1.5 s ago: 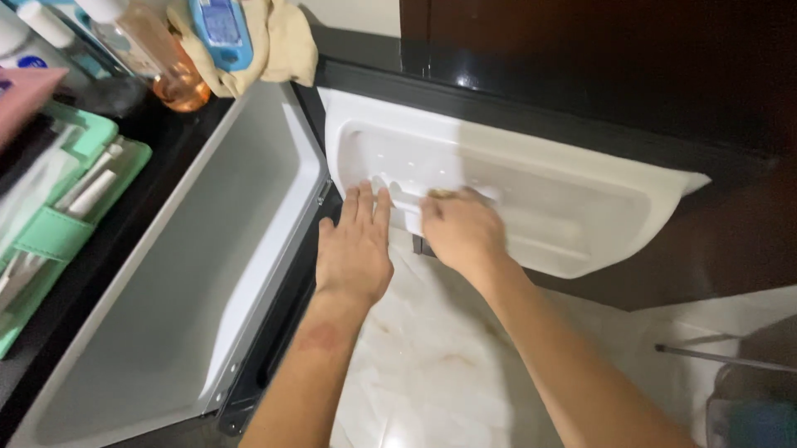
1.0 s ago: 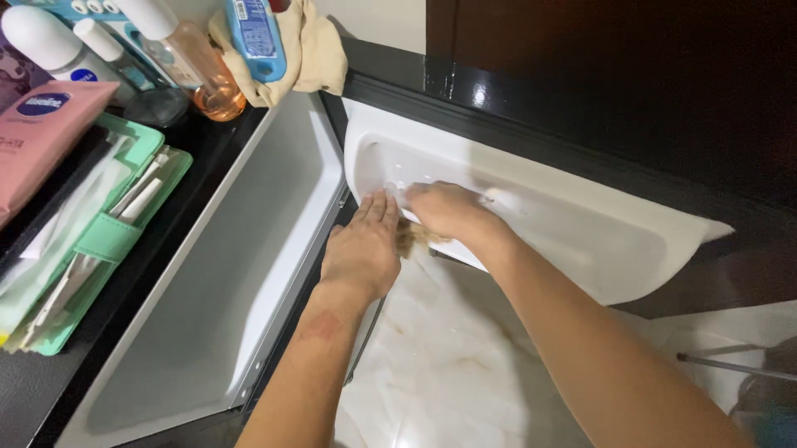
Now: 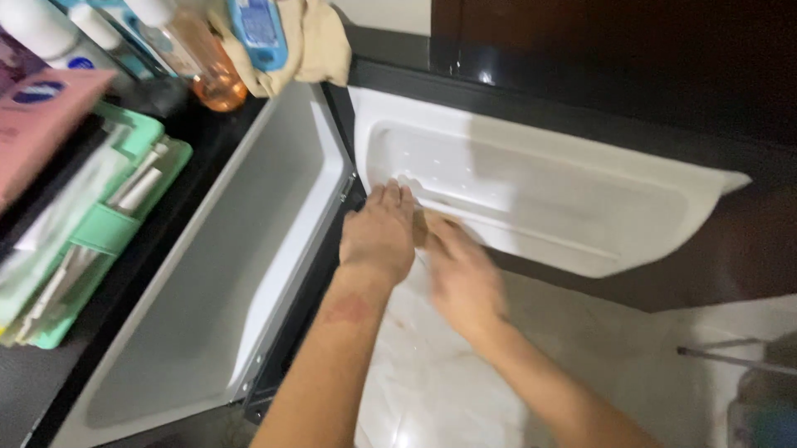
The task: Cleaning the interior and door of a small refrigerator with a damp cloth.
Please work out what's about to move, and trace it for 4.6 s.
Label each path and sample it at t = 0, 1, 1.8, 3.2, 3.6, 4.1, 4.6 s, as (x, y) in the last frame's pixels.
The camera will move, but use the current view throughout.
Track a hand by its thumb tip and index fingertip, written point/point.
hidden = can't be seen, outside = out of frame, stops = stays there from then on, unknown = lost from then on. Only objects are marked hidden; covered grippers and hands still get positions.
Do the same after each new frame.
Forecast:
tan cleaning cloth: (427, 225) (524, 298) (549, 260) (504, 246) (787, 102) (693, 150) (494, 82)
left hand: (395, 232)/(401, 187) (393, 237)/(391, 190) (422, 249)/(435, 195) (410, 261)/(436, 196) (449, 201)/(456, 149) (499, 125)/(438, 70) (458, 96)/(423, 59)
right hand: (439, 268)/(432, 238) (541, 308)/(532, 294) (551, 273)/(556, 250) (517, 274)/(501, 236) outside (709, 194)/(693, 155) (489, 146)/(476, 82)

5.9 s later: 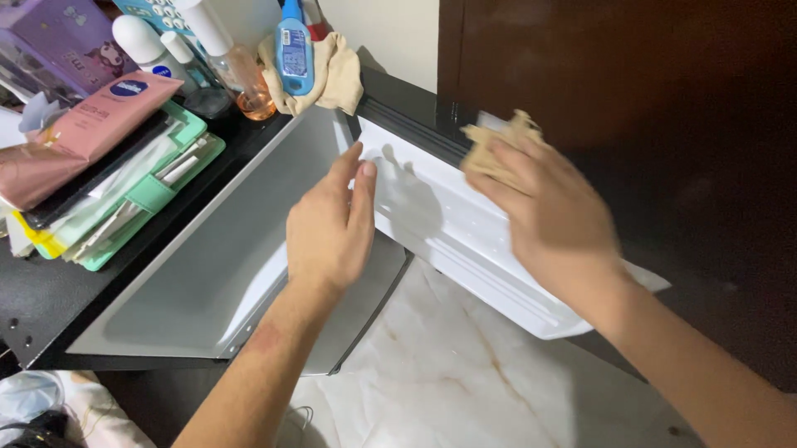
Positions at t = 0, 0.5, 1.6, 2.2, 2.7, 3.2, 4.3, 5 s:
tan cleaning cloth: (501, 149) (460, 233) (303, 245) (281, 248) (276, 263) (286, 239) (335, 251) (327, 253)
left hand: (366, 168)/(358, 147) (427, 197)/(458, 216) (229, 222)/(248, 221) (172, 213)/(196, 202) (215, 189)/(249, 186) (236, 245)/(210, 159) (269, 215)/(284, 246) (248, 217)/(286, 243)
right hand: (519, 200)/(472, 174) (491, 284)/(449, 264) (340, 211)/(331, 187) (368, 191)/(352, 170) (371, 262)/(392, 228) (272, 222)/(259, 234) (353, 227)/(359, 241) (361, 232)/(348, 229)

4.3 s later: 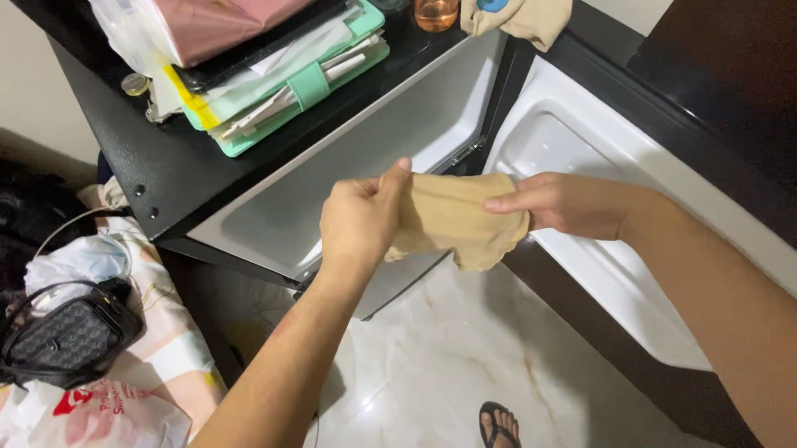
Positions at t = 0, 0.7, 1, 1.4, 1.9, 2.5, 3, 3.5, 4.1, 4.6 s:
tan cleaning cloth: (455, 219) (442, 218) (404, 220) (358, 192) (373, 169) (383, 109) (358, 100) (324, 118) (391, 92) (410, 134)
left hand: (405, 162)/(401, 199) (372, 158)/(394, 194) (353, 212)/(345, 208) (325, 179)/(315, 174) (320, 158)/(318, 165) (327, 152)/(309, 153) (329, 156)/(292, 148) (324, 149)/(290, 142) (316, 145)/(291, 138) (314, 138)/(293, 140)
right hand: (488, 200)/(472, 214) (496, 207)/(465, 198) (440, 177)/(435, 155) (377, 159)/(383, 139) (340, 188)/(325, 151) (339, 107)/(354, 96) (325, 106)/(323, 76) (336, 152)/(309, 123) (353, 109)/(362, 90) (386, 154)/(371, 131)

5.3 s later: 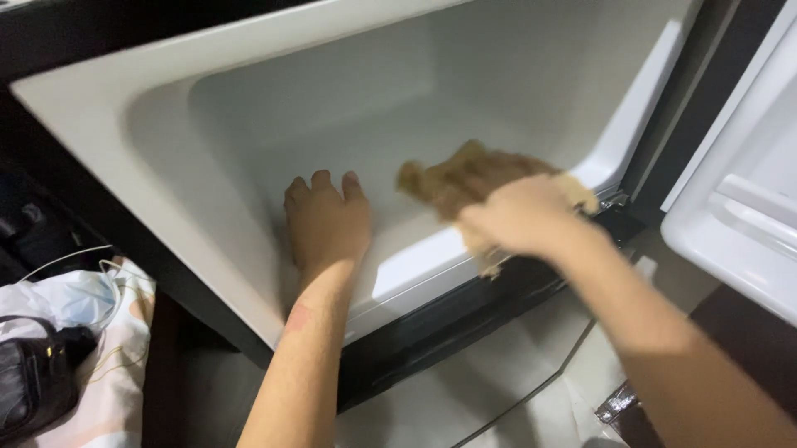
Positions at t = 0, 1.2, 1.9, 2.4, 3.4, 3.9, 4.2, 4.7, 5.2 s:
tan cleaning cloth: (488, 199) (322, 135) (398, 79) (273, 96) (231, 108) (326, 80) (375, 37) (460, 35) (453, 53)
left hand: (349, 176)/(326, 178) (340, 202)/(327, 196) (337, 202)/(327, 203) (336, 201)/(322, 196) (333, 202)/(324, 200) (331, 204)/(325, 201) (325, 202)/(315, 201) (323, 212)/(314, 206) (329, 214)/(318, 208)
right hand: (474, 231)/(497, 242) (307, 130)/(311, 121) (370, 63)/(375, 74) (290, 141)/(263, 122) (250, 25)/(216, 42) (322, 34)/(321, 25) outside outside unknown

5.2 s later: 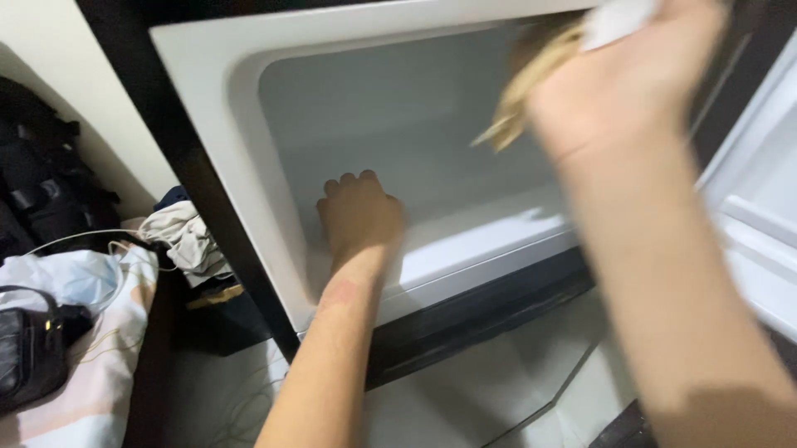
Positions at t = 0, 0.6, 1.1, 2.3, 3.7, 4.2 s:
tan cleaning cloth: (514, 55) (508, 77) (307, 103) (408, 139) (461, 184) (468, 184)
left hand: (381, 195)/(369, 191) (371, 185)/(369, 180) (385, 173)/(350, 153) (370, 171)/(364, 162) (375, 148)/(370, 168) (375, 146)/(372, 167)

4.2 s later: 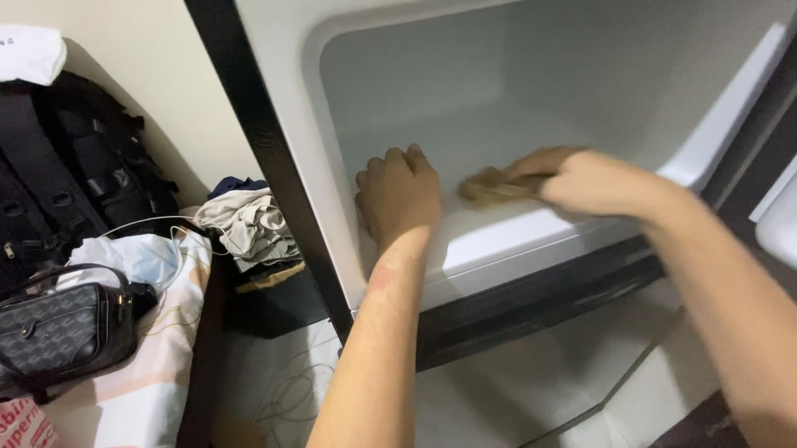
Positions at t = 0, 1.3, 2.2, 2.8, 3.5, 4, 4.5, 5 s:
tan cleaning cloth: (508, 185) (473, 170) (575, 157) (733, 60) (509, 208) (485, 198) (394, 223) (358, 280)
left hand: (412, 148)/(408, 169) (407, 124)/(415, 153) (429, 126)/(426, 164) (436, 129)/(430, 161) (454, 134)/(449, 148) (387, 182)/(384, 168) (294, 155)/(220, 14) (261, 124)/(206, 14)
right hand: (541, 188)/(507, 172) (439, 207)/(430, 188) (536, 171)/(524, 157) (660, 99)/(675, 43) (515, 217)/(477, 192) (460, 213)/(456, 207) (383, 241)/(361, 219) (356, 283)/(359, 222)

